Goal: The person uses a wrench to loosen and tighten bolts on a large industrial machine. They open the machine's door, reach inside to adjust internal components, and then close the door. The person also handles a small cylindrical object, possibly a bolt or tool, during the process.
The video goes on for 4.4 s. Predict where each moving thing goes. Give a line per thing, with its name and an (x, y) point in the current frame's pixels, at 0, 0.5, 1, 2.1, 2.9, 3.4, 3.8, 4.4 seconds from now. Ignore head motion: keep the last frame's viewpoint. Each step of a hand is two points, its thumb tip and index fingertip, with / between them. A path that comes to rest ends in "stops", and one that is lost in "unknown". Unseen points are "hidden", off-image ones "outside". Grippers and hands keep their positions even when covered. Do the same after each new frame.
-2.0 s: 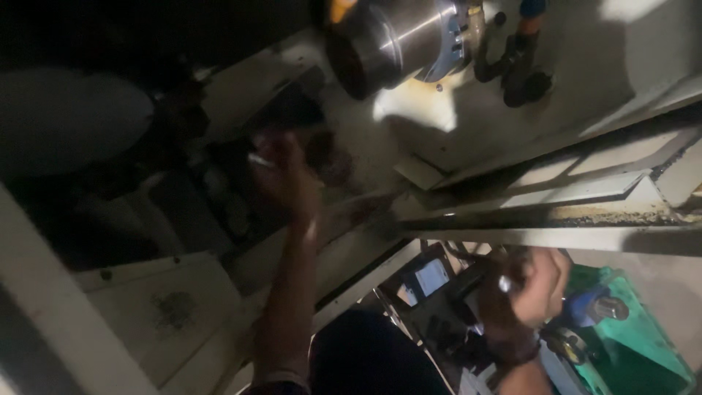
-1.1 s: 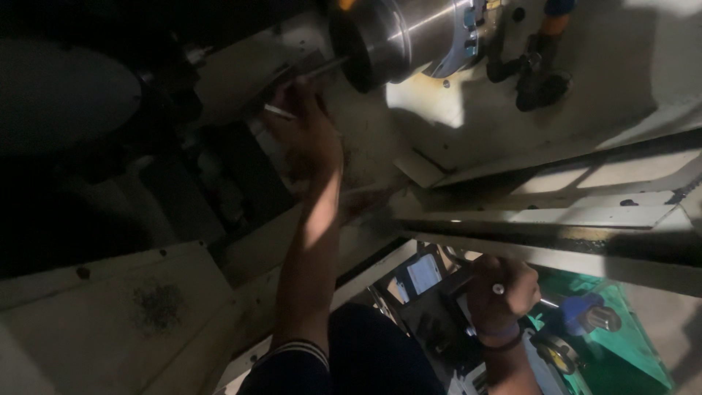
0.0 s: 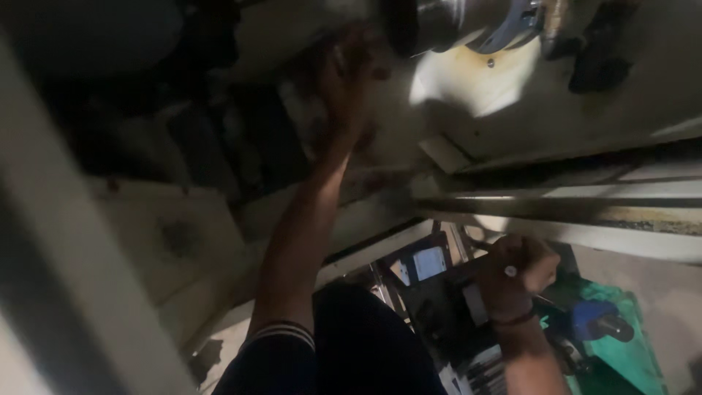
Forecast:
left sliding machine door: (38, 252) (38, 252) (38, 252) (38, 252) (38, 252) (38, 252) hidden outside
right sliding machine door: (592, 230) (559, 243) (552, 225) (441, 177) (397, 186) (346, 198) (362, 208) (389, 185)
machined steel rod: (340, 60) (377, 49) (366, 41) (159, 248) outside outside outside outside
machined steel rod: (510, 272) (489, 265) (470, 249) hidden hidden (317, 225) (276, 240) (261, 234)
left hand: (369, 57)/(359, 41) (398, 61)/(391, 45) (385, 53)/(382, 43) (213, 277)/(221, 279) outside outside outside outside
right hand: (516, 236)/(520, 243) (493, 243)/(505, 236) (475, 226)/(482, 228) (462, 161)/(464, 159) unknown

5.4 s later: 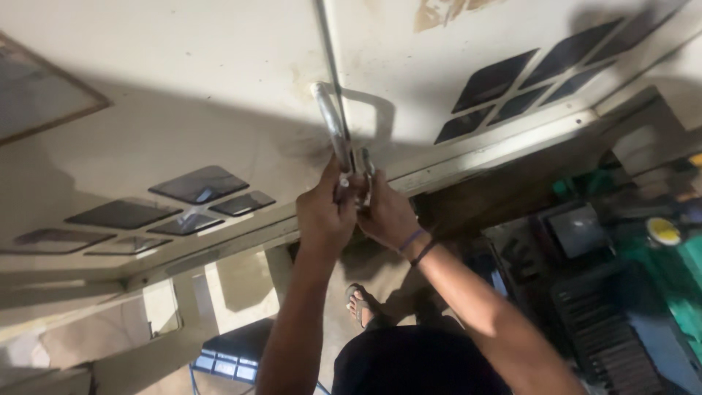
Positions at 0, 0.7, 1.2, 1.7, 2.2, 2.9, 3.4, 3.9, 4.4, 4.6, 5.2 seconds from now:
left sliding machine door: (175, 137) (306, 186) stops
right sliding machine door: (483, 71) (424, 144) stops
machined steel rod: (343, 183) (372, 246) (386, 274) (394, 276) (443, 280) (461, 305) (438, 298) (438, 315) (466, 301) (461, 306) (452, 298)
machined steel rod: hidden (425, 261) (395, 266) (409, 276) (466, 279) (484, 297) (476, 315) (457, 323) (472, 301) (470, 310) (470, 307)
black snap gauge: hidden (520, 262) (520, 262) (535, 271) (525, 281) (478, 292) (478, 301) (482, 306) (481, 313) (481, 317) (475, 312)
left hand: (358, 182)/(339, 147) (328, 290)/(325, 275) (402, 276)/(400, 270) (409, 284)/(406, 281) (459, 289)/(453, 282) (467, 305)/(466, 298) (461, 323)/(450, 316) (469, 330)/(445, 327) (470, 318)/(470, 288) (467, 327)/(465, 302) (465, 321)/(451, 308)
right hand: (355, 205)/(367, 176) (418, 269)/(421, 254) (408, 271)/(408, 257) (497, 286)/(522, 265) (518, 287)/(521, 272) (469, 294)/(463, 287) (470, 298)/(462, 300) (474, 295)/(466, 291) (473, 301)/(462, 296) (467, 307)/(457, 298) (465, 301)/(453, 294)

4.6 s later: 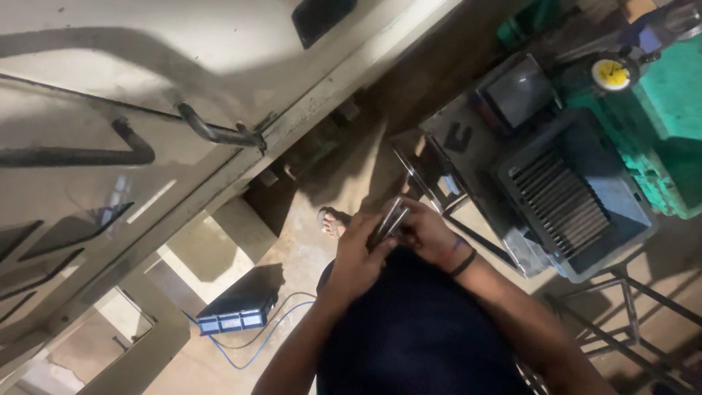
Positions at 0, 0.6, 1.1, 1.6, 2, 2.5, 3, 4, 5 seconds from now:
machined steel rod: (383, 223) (373, 216) (377, 225) (384, 224) (377, 235) (353, 233) (356, 214) (331, 219) (324, 229)
machined steel rod: (393, 223) (393, 220) (399, 218) (401, 217) (401, 218) (399, 218) (399, 210) (343, 215) (339, 221)
black snap gauge: (403, 228) (392, 228) (394, 226) (395, 227) (395, 227) (384, 225) (377, 217) (449, 155) hidden
left hand: (393, 242)/(386, 216) (390, 236)/(375, 226) (390, 235)/(378, 225) (388, 237)/(381, 227) (389, 237)/(379, 232) (381, 238)/(371, 233) (379, 226)/(367, 223) (356, 220)/(339, 227) (353, 224)/(340, 225)
right hand: (397, 216)/(386, 210) (391, 213)/(378, 209) (394, 207)/(386, 210) (395, 205)/(385, 212) (395, 203)/(385, 213) (392, 208)/(382, 213) (386, 192)/(375, 199) (460, 167)/(463, 161) (438, 155)/(460, 130)

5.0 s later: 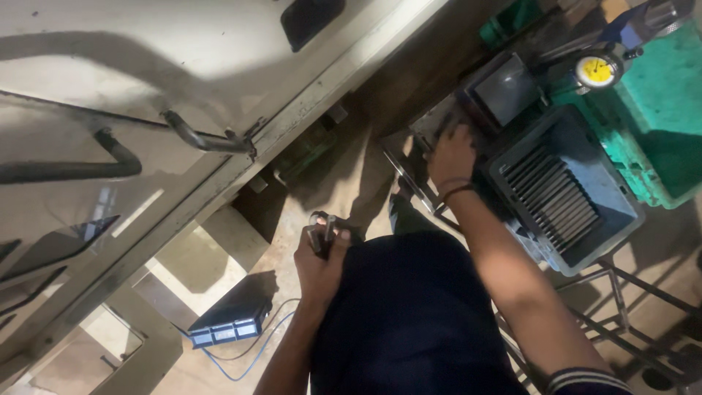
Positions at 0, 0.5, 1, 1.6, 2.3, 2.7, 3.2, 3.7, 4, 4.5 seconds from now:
machined steel rod: (315, 239) (326, 230) (352, 233) (352, 232) (388, 229) (388, 231) (382, 211) (412, 206) (462, 143) (465, 147)
machined steel rod: (330, 230) (341, 217) (369, 223) (362, 236) (353, 211) (373, 223) (373, 229) (350, 229) (323, 216) (349, 212)
black C-shaped snap gauge: (450, 129) (435, 135) (353, 219) (357, 217) (372, 215) (369, 218) (374, 219) (398, 192) (449, 138) (452, 127)
left hand: (344, 232)/(331, 234) (342, 229)/(333, 221) (359, 239)/(348, 231) (368, 241)/(350, 234) (358, 233)/(346, 202) (360, 238)/(353, 233) (370, 243)/(355, 229) (365, 223)/(348, 232) (344, 220)/(326, 231) (357, 225)/(348, 210)
right hand: (426, 156)/(447, 130) (428, 138)/(431, 132) (368, 215)/(353, 204) (372, 201)/(364, 193) (376, 195)/(362, 194) (368, 196)/(359, 208) (366, 211)/(361, 214) (395, 177)/(389, 181) (448, 130)/(450, 121) (453, 138)/(458, 126)

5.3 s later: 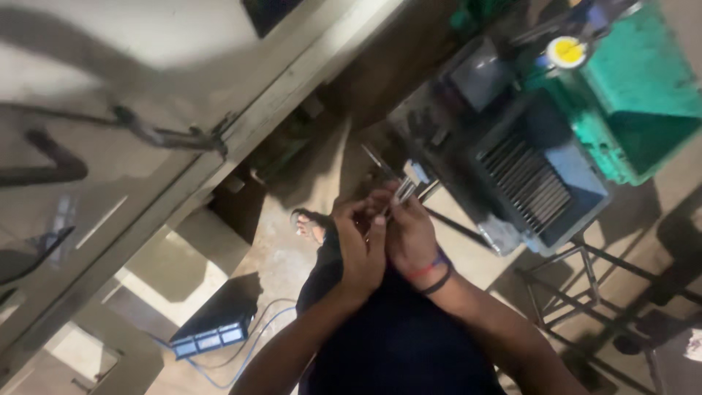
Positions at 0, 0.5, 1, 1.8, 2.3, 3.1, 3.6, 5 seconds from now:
machined steel rod: (399, 195) (676, 90) hidden hidden hidden hidden hidden hidden
machined steel rod: (393, 206) (678, 97) hidden hidden hidden hidden hidden hidden
bunch of unmachined steel rods: hidden hidden hidden hidden hidden (532, 160) (544, 152) (214, 147)
left hand: (380, 218)/(363, 201) (362, 199)/(347, 189) (387, 206)/(371, 195) (385, 200)/(371, 189) (382, 198)/(366, 190) (20, 178)/(45, 186) (118, 105)/(18, 102) (24, 137)/outside
right hand: (399, 197)/(393, 182) (686, 82)/(697, 73) (584, 56)/(591, 44) (583, 47)/(594, 31) (588, 55)/(603, 40) (516, 153)/(535, 140) (522, 140)/(550, 131) (190, 123)/(167, 96)

